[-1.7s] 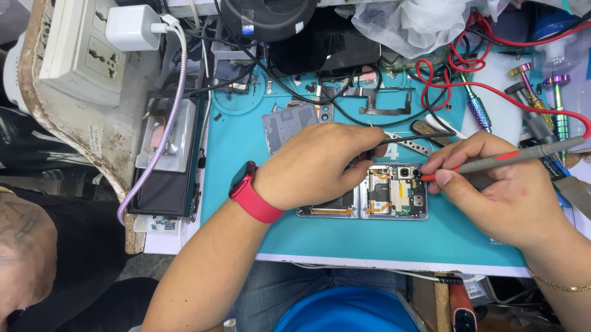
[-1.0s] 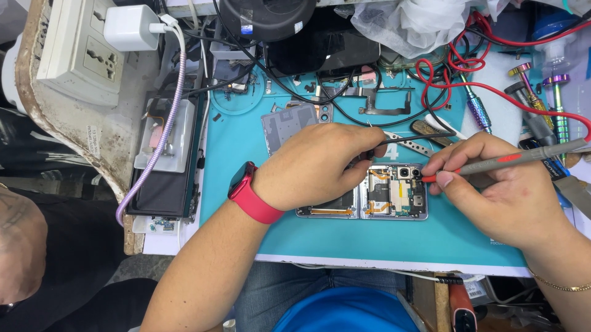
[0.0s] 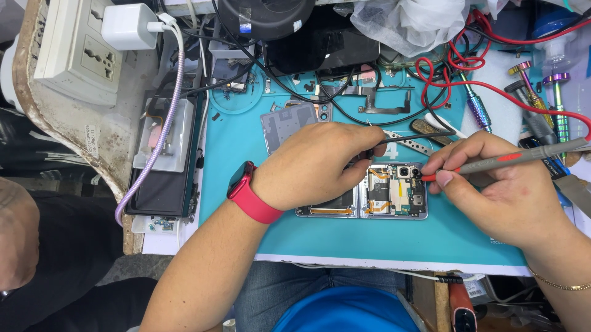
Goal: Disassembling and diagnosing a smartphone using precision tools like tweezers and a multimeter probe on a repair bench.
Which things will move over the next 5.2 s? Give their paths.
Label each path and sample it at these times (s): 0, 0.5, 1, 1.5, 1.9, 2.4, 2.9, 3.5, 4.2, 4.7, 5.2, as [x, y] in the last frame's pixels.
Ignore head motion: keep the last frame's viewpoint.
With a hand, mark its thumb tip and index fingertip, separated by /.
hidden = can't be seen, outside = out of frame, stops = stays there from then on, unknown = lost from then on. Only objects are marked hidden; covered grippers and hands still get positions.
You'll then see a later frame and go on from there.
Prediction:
grey and red multimeter probe: [501, 160] [500, 161] [501, 163] [500, 164] [498, 165] [498, 165] [501, 160] [496, 173] stops
left hand: [363, 158]/[372, 157] [363, 159]/[372, 157] [362, 159]/[371, 158] [361, 158]/[372, 157] [362, 157]/[372, 157] [362, 159]/[371, 158] [361, 158]/[373, 157] [362, 159]/[373, 158] [368, 159]/[388, 133] [374, 164]/[382, 146] [378, 164]/[393, 150]
right hand: [440, 171]/[449, 172] [439, 173]/[449, 175] [438, 175]/[448, 177] [437, 176]/[449, 178] [438, 177]/[446, 180] [436, 177]/[447, 180] [440, 172]/[449, 171] [434, 179]/[440, 177] stops

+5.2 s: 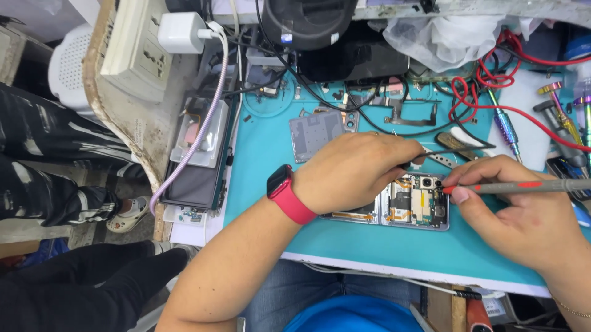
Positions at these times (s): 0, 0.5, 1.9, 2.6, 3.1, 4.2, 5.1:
grey and red multimeter probe: [520, 186] [533, 172] [511, 188] [533, 176] stops
left hand: [402, 173]/[419, 160] [407, 174]/[413, 171] [409, 173]/[411, 171] stops
right hand: [455, 192]/[462, 188] [486, 171]/[489, 167] [459, 186]/[461, 180] [477, 179]/[479, 186] stops

